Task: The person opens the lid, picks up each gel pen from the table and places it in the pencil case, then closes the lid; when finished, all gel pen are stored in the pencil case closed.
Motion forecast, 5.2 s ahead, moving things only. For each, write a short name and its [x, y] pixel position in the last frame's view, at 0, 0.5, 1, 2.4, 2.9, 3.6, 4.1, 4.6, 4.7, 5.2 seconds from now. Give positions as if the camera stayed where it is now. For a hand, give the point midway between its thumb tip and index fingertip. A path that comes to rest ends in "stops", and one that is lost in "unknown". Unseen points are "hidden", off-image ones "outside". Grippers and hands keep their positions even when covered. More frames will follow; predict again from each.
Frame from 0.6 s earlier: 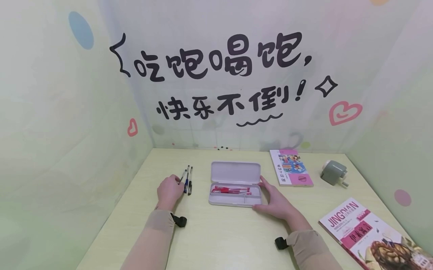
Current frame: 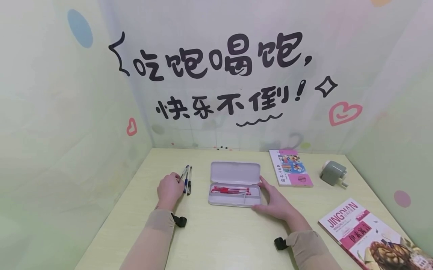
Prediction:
blue gel pen: [182, 176] [197, 170] [222, 178] [231, 187] stops
left hand: [180, 181] [197, 171] [221, 179] [230, 189] [214, 178] [188, 176] [184, 178] [179, 181] [178, 181] [181, 176]

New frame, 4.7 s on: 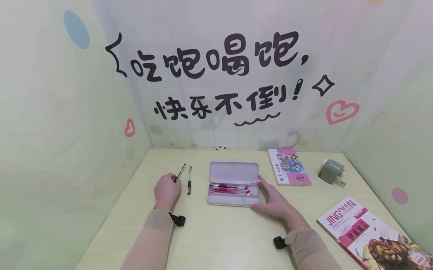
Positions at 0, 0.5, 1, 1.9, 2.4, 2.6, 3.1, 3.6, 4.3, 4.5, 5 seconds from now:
blue gel pen: [179, 175] [181, 173] [201, 167] [231, 182] [233, 187] stops
left hand: [177, 181] [180, 177] [200, 171] [226, 185] [228, 191] [228, 191] [228, 191] [212, 178] [192, 178] [191, 179] [188, 184]

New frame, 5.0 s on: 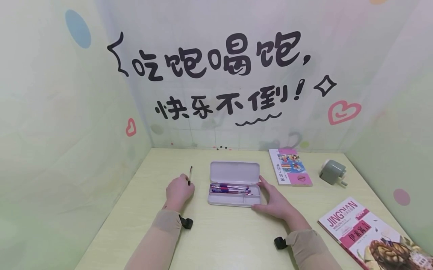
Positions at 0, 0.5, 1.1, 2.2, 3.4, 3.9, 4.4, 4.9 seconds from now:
black gel pen: [189, 179] [191, 178] [196, 168] [232, 188] [232, 188] [232, 188] [232, 188] hidden
left hand: [189, 183] [189, 185] [194, 175] [229, 188] [220, 167] [219, 161] [219, 168] [219, 189]

